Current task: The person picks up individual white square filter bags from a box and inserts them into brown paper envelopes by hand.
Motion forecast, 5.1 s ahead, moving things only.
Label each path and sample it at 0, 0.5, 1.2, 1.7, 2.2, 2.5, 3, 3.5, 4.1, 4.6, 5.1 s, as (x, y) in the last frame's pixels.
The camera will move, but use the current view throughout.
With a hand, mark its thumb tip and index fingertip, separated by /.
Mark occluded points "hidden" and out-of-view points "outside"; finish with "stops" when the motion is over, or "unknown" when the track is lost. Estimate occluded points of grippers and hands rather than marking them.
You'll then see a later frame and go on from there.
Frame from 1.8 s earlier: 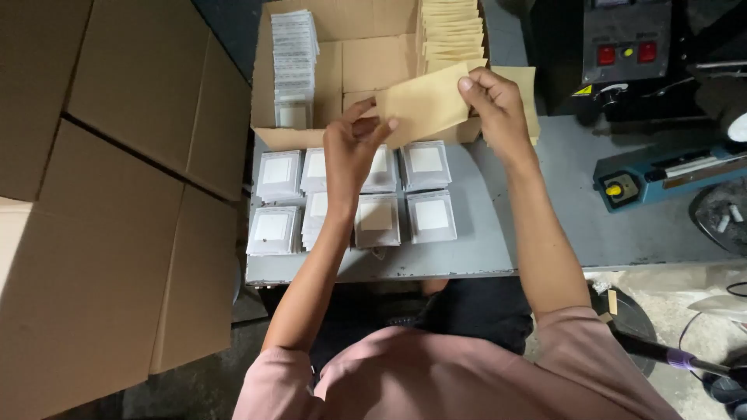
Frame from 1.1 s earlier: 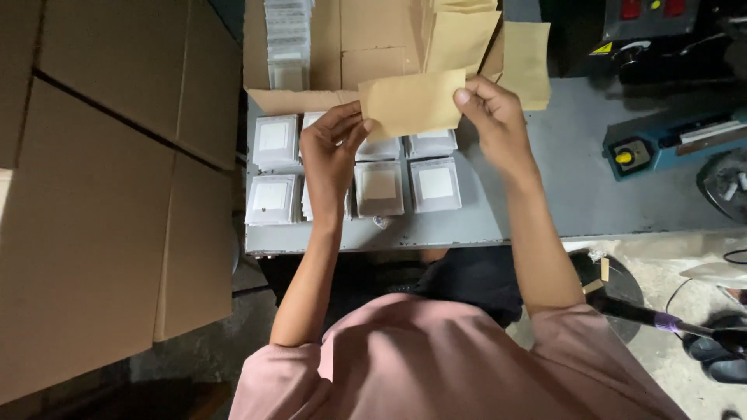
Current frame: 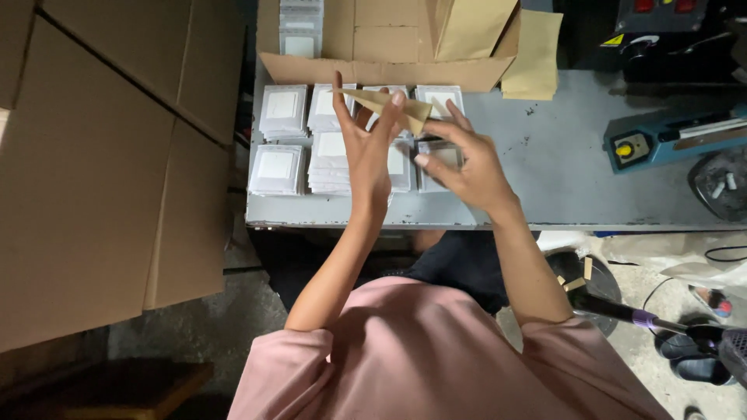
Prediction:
brown paper envelope: (389, 107) (378, 88) (381, 76) (363, 55) (356, 52) (368, 55) (367, 56) (372, 61) (375, 61) (392, 61) (425, 49)
white square filter bag: (439, 167) (440, 162) (476, 153) (470, 56) (456, 43) (455, 50) (434, 69) (433, 69) (423, 78) hidden hidden
left hand: (401, 92)/(331, 70) (389, 73)/(328, 56) (393, 59)/(330, 43) (365, 33)/(308, 40) (351, 34)/(305, 59) (362, 34)/(317, 62) (362, 40)/(317, 61) (372, 42)/(314, 55) (383, 40)/(321, 56) (413, 34)/(345, 45) (414, 20)/(389, 33)
right hand: (419, 157)/(423, 130) (441, 164)/(470, 152) (483, 148)/(490, 151) (461, 78)/(487, 44) (470, 35)/(471, 30) (463, 44)/(475, 36) (434, 62)/(444, 53) (435, 60)/(441, 50) (424, 74)/(434, 64) (442, 71)/(434, 44) (449, 66)/(447, 60)

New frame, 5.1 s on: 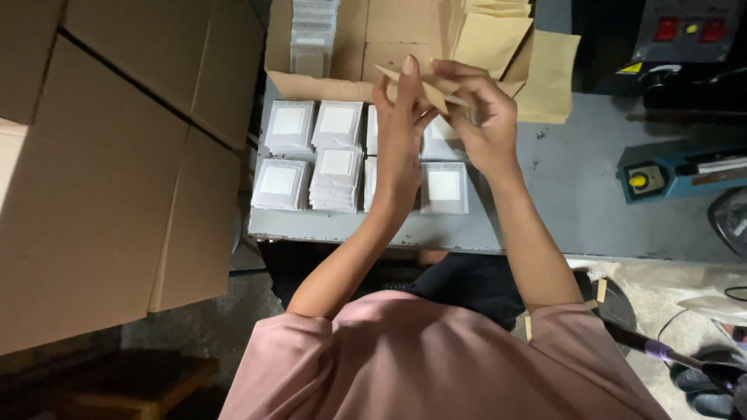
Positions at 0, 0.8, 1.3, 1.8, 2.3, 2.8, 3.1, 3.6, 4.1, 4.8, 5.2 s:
brown paper envelope: (425, 89) (465, 69) (498, 74) (518, 68) (521, 70) (517, 62) (509, 63) (510, 60) (506, 59) (508, 64) (510, 42)
left hand: (407, 69)/(392, 68) (453, 56)/(458, 10) (464, 42)/(471, 38) (450, 51)/(461, 45) (456, 53)/(465, 43) (460, 43)/(466, 34) (457, 40)/(464, 31) (457, 44)/(463, 33) (459, 44)/(464, 36) (459, 52)/(462, 39) (459, 54)/(456, 27)
right hand: (451, 103)/(447, 100) (497, 68)/(496, 51) (509, 58)/(515, 43) (523, 53)/(531, 32) (526, 55)/(530, 39) (528, 42)/(532, 30) (523, 46)/(532, 28) (529, 49)/(537, 30) (522, 47)/(533, 32) (524, 47)/(536, 33) (570, 67)/(568, 56)

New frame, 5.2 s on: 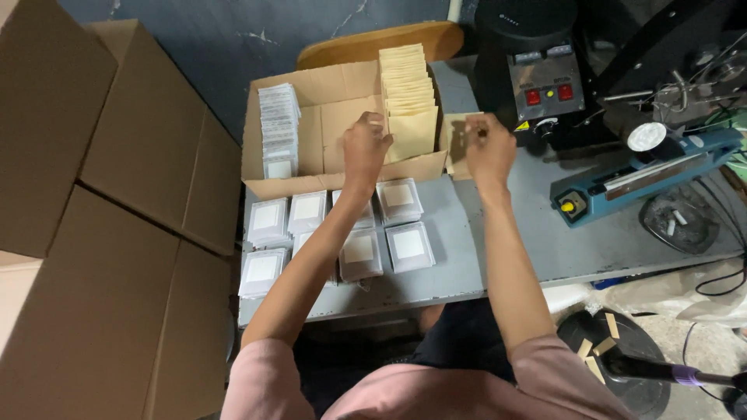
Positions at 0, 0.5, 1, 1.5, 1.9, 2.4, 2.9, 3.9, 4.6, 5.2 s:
brown paper envelope: (465, 142) (463, 142) (462, 136) (453, 106) (404, 139) (380, 151) (384, 149) (384, 144) (392, 164) (379, 143)
left hand: (390, 138)/(382, 121) (388, 142)/(380, 129) (386, 147)/(381, 137) (430, 151)/(419, 129) (388, 159)/(385, 168) (378, 163)/(353, 136) (373, 158)/(373, 156) (382, 167)/(381, 167) (373, 183)/(377, 187) (359, 158)/(361, 155)
right hand: (472, 130)/(468, 124) (472, 165)/(482, 155) (486, 145)/(490, 134) (445, 138)/(453, 126) (444, 137)/(446, 135) (431, 149)/(430, 150) (436, 147)/(433, 148) (402, 183)/(407, 171) (428, 147)/(434, 140) (426, 151)/(435, 125)

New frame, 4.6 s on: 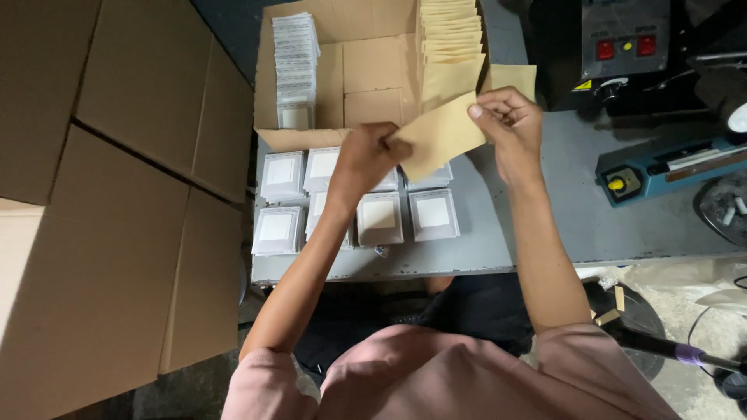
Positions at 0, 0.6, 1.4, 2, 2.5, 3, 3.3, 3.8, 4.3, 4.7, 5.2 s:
brown paper envelope: (438, 136) (429, 111) (434, 110) (438, 112) (440, 110) (444, 106) (444, 100) (403, 124) (393, 124) (382, 130) (353, 146)
left hand: (400, 146)/(404, 150) (388, 117)/(390, 112) (393, 116)/(396, 112) (394, 111)/(395, 113) (401, 109)/(404, 108) (411, 128)/(408, 110) (411, 125)/(383, 84) (397, 120)/(335, 79) (416, 123)/(331, 91) (401, 122)/(325, 95) (366, 138)/(308, 118)
right hand: (471, 107)/(478, 99) (468, 113)/(482, 81) (465, 111)/(475, 99) (480, 110)/(480, 112) (482, 104)/(476, 111) (486, 102)/(478, 106) (486, 102)/(480, 104) (433, 143)/(448, 157) (420, 152)/(423, 132) (415, 155)/(418, 152) (433, 196)/(450, 181)

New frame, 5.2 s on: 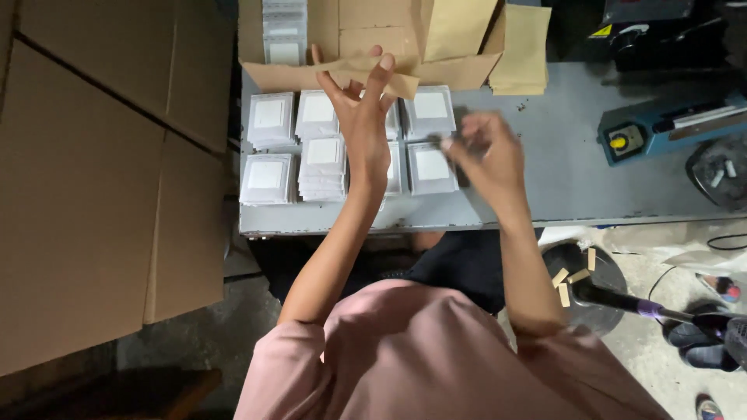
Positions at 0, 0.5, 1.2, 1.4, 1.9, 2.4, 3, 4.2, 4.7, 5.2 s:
brown paper envelope: (368, 75) (358, 76) (376, 40) (373, 31) (365, 12) (391, 9) (400, 19) (401, 18) outside outside
white square filter bag: (432, 166) (439, 163) (492, 110) (488, 48) (464, 1) (470, 9) (455, 23) hidden hidden hidden
left hand: (389, 61)/(314, 41) (374, 64)/(303, 45) (386, 20)/(320, 22) (378, 11)/(319, 22) outside/(316, 39) outside/(341, 20) outside/(342, 21) outside/(353, 36) outside outside
right hand: (445, 143)/(464, 126) (433, 178)/(462, 150) (502, 109)/(511, 98) (504, 47)/(515, 22) outside (474, 7)/outside (453, 16)/(463, 2) (438, 52)/outside outside outside

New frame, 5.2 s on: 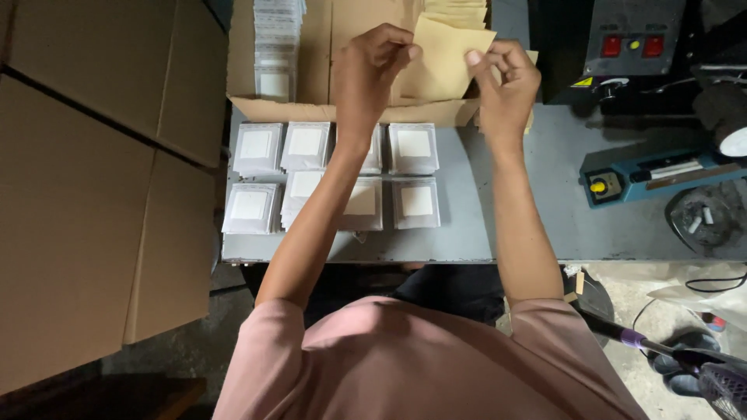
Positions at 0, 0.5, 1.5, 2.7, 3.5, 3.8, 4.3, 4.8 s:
brown paper envelope: (445, 61) (450, 68) (450, 74) (456, 75) (456, 75) (456, 75) (456, 75) hidden
brown paper envelope: (512, 81) (512, 81) (512, 81) (512, 81) (513, 79) (524, 67) (504, 32) (435, 72)
left hand: (422, 46)/(417, 50) (411, 60)/(418, 58) (406, 69)/(417, 63) (424, 68)/(416, 58) (422, 80)/(416, 66) (421, 78)/(418, 64) (449, 82)/(431, 51) (387, 74)/(391, 69)
right hand: (472, 53)/(477, 54) (484, 53)/(486, 51) (482, 62)/(483, 60) (504, 102)/(528, 69) (514, 93)/(543, 41) (548, 63)/(576, 16) (520, 40)/(542, 23) (467, 59)/(473, 52)

